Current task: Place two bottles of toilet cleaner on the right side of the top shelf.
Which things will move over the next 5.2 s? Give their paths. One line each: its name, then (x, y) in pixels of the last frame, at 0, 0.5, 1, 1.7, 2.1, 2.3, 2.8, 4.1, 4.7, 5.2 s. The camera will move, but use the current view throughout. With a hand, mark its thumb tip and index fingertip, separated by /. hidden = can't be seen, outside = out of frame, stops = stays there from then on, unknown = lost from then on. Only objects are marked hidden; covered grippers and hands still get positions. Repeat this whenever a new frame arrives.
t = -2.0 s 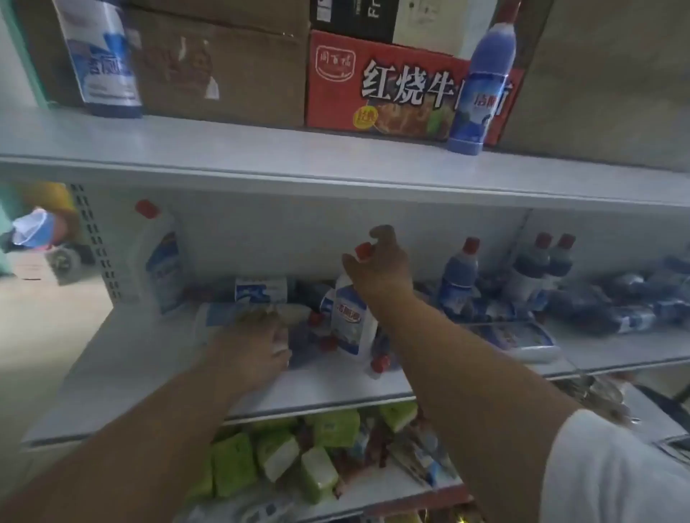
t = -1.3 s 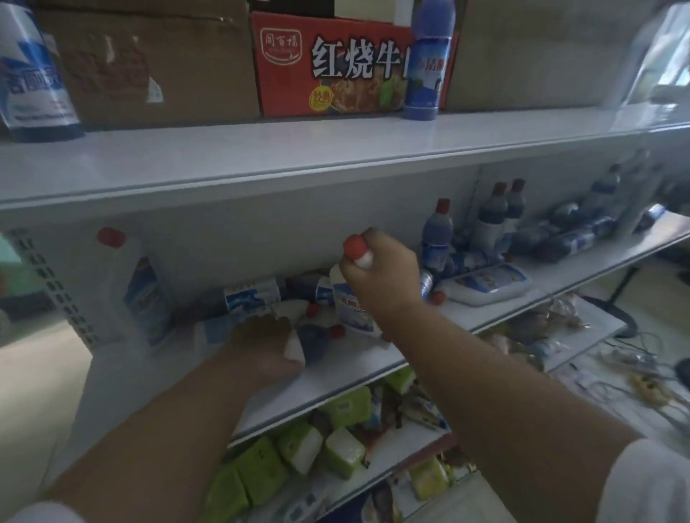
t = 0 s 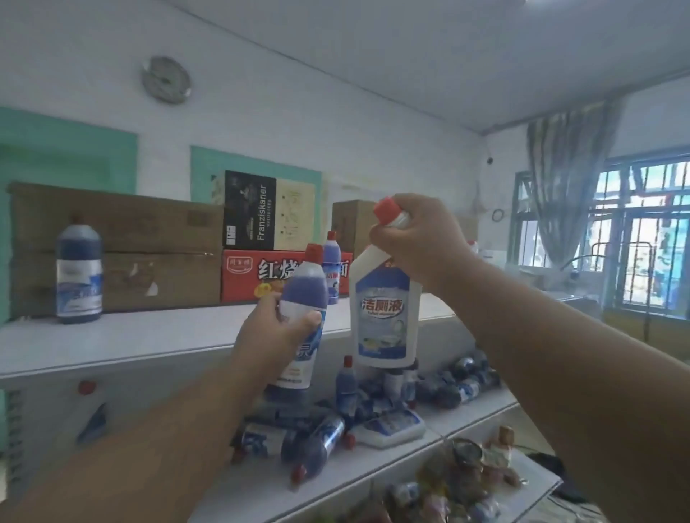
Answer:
white angled-neck toilet cleaner bottle: (385, 297) (367, 254) (346, 271) (339, 277) (362, 268) (388, 259) (522, 262) (501, 270) (494, 270) (484, 268)
dark blue cleaner bottle with white label: (300, 327) (299, 270) (289, 279) (297, 276) stops
left hand: (316, 312)/(297, 304) (312, 257)/(299, 252) (304, 266)/(289, 260) (307, 280)/(296, 260) (352, 289)/(336, 274) (386, 285)/(372, 269) (530, 282)/(513, 275) (504, 290)/(487, 286) (500, 291)/(486, 289) (497, 291)/(486, 292)
right hand: (369, 227)/(369, 218) (357, 208)/(360, 198) (333, 235)/(334, 225) (332, 253)/(335, 246) (357, 241)/(357, 239) (385, 234)/(385, 233) (519, 243)/(517, 240) (506, 257)/(497, 255) (498, 279)/(490, 268) (488, 282)/(485, 269)

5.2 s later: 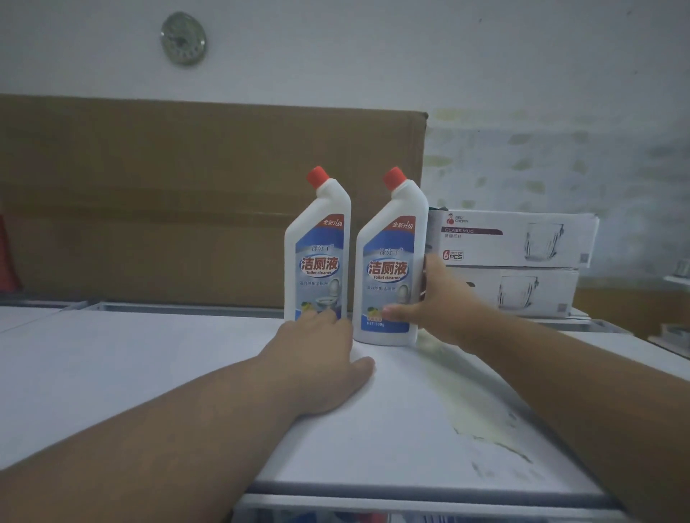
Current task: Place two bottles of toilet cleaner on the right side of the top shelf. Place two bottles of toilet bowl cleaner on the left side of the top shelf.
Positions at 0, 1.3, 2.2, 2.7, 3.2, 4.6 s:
left hand: (372, 353)/(346, 346) (314, 339)/(298, 331) unknown
right hand: (377, 311)/(397, 270) (355, 274)/(365, 227) unknown

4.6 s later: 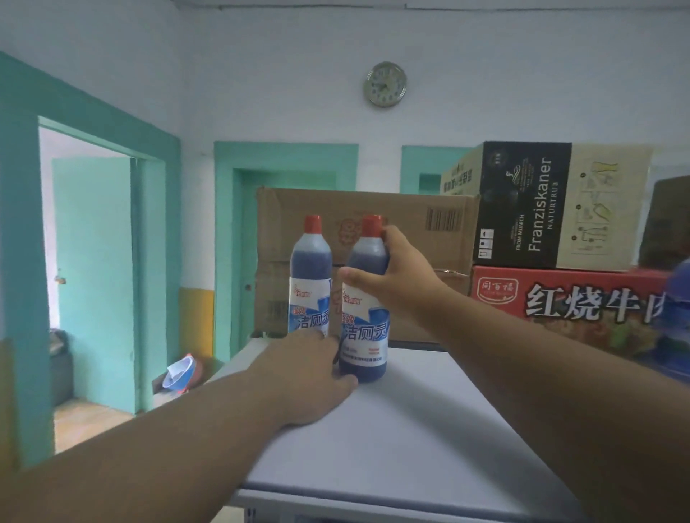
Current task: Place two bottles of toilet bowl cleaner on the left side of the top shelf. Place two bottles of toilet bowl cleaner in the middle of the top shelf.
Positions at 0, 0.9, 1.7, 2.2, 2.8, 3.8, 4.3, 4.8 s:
dark blue cleaner bottle with white label: (365, 302) (354, 289) (346, 288) stops
left hand: (361, 376)/(342, 355) (352, 371)/(334, 359) (417, 357)/(397, 341) outside outside outside outside outside
right hand: (339, 272)/(362, 242) (341, 340)/(359, 297) (422, 273)/(440, 230) unknown

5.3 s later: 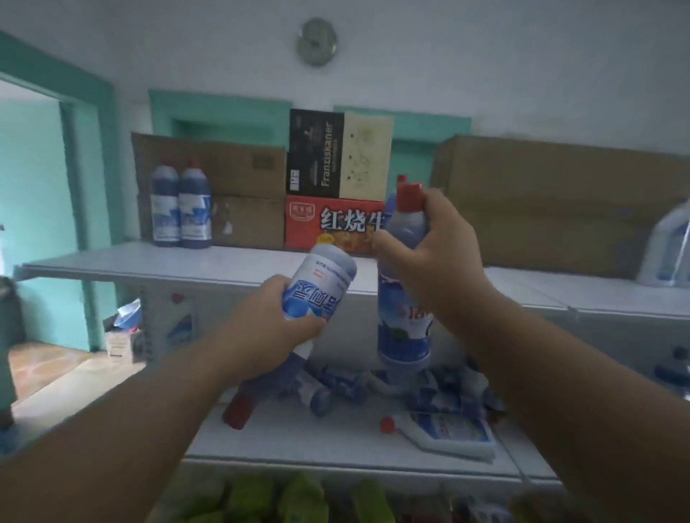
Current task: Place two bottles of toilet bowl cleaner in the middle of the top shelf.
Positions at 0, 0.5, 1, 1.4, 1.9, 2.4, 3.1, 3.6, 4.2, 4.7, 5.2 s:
dark blue cleaner bottle with white label: (296, 324) (237, 223) (271, 244) (271, 245) (262, 246) (269, 224) (259, 217) (228, 203) (229, 208) stops
violet-blue cleaner bottle with blue label: (404, 286) (328, 198) (340, 222) (348, 225) (350, 219) stops
left hand: (324, 319)/(307, 299) (266, 234)/(260, 215) (283, 262)/(291, 247) (282, 259)/(285, 245) (249, 265)/(256, 244) (245, 227)/(241, 209) (252, 253)/(260, 243) (214, 253)/(203, 252) (213, 252)/(202, 251) (215, 252)/(206, 250) (268, 234)/(260, 231)
right hand: (378, 231)/(395, 215) (308, 150)/(323, 143) (323, 185)/(336, 177) (329, 193)/(356, 181) (303, 212)/(314, 185) (256, 226)/(266, 208) (251, 212)/(261, 193) (217, 198)/(235, 184) (219, 226)/(235, 207) (220, 224)/(232, 207) (252, 176)/(261, 162)

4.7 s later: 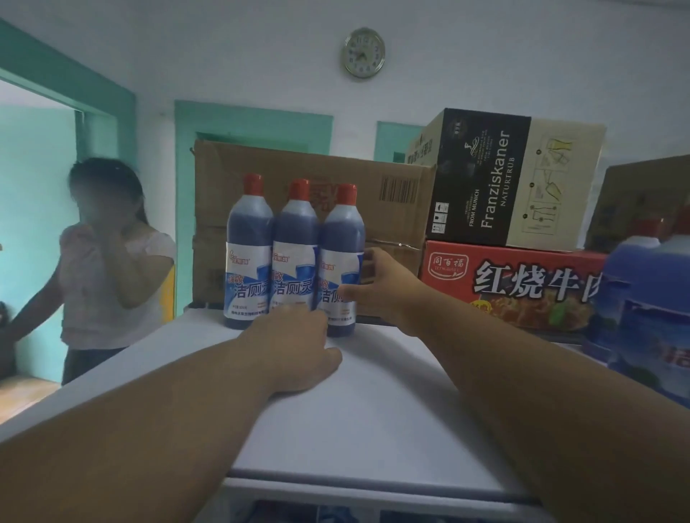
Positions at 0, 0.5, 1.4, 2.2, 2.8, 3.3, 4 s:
violet-blue cleaner bottle with blue label: (662, 318) (662, 318) outside outside (674, 300) stops
left hand: (340, 349)/(322, 343) (472, 335)/(456, 328) outside outside/(667, 370) outside/(675, 374) outside outside
right hand: (336, 292)/(349, 261) (490, 229)/(511, 201) (674, 305)/outside outside (677, 328)/(684, 296) outside outside

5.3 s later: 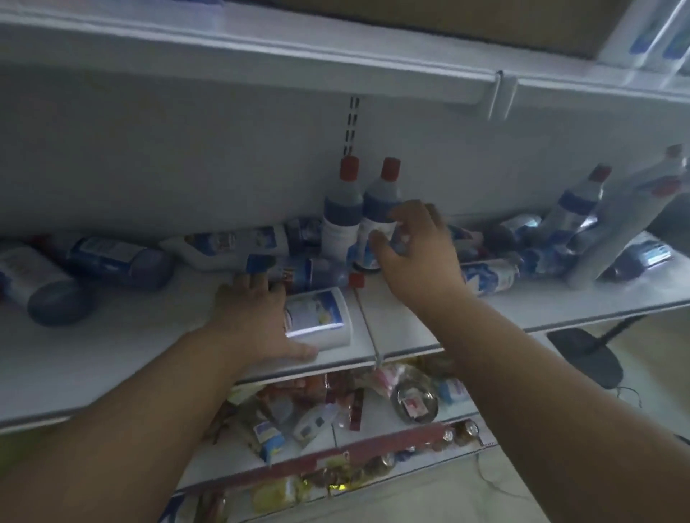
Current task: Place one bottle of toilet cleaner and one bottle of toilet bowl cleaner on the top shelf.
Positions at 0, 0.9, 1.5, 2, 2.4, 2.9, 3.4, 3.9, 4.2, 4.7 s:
white angled-neck toilet cleaner bottle: (296, 321) (293, 338) (187, 449) hidden hidden outside hidden hidden hidden hidden
blue cleaner bottle with red-logo white label: (378, 216) (388, 236) (406, 350) hidden hidden outside outside stops
left hand: (319, 356)/(280, 294) (313, 367)/(283, 305) (247, 482)/(195, 380) unknown
right hand: (376, 232)/(389, 211) (365, 224)/(387, 209) (350, 332)/(405, 315) unknown

